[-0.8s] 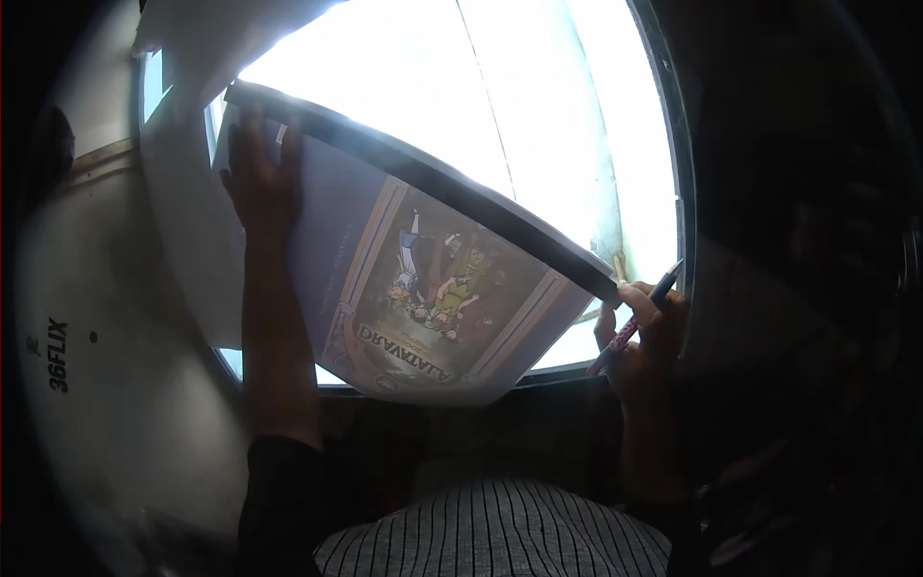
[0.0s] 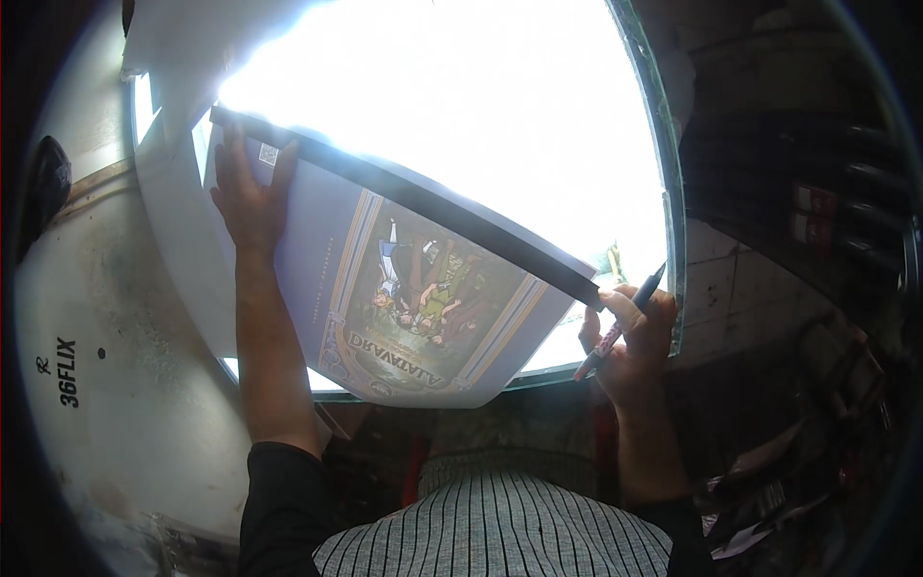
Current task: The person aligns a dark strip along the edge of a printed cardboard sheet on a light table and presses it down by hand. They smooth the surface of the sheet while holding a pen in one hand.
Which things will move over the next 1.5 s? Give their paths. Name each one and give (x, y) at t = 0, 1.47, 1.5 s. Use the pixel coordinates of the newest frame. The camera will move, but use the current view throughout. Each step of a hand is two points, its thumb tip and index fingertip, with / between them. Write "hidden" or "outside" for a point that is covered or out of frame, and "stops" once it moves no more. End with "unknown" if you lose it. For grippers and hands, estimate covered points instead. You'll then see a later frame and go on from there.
long dark strip: (414, 198) (373, 153) (372, 154)
left hand: (292, 140)/(237, 121) (327, 147)/(250, 120) (326, 148)/(249, 121)
right hand: (589, 307)/(604, 290) (618, 303)/(620, 294) (616, 303)/(619, 293)

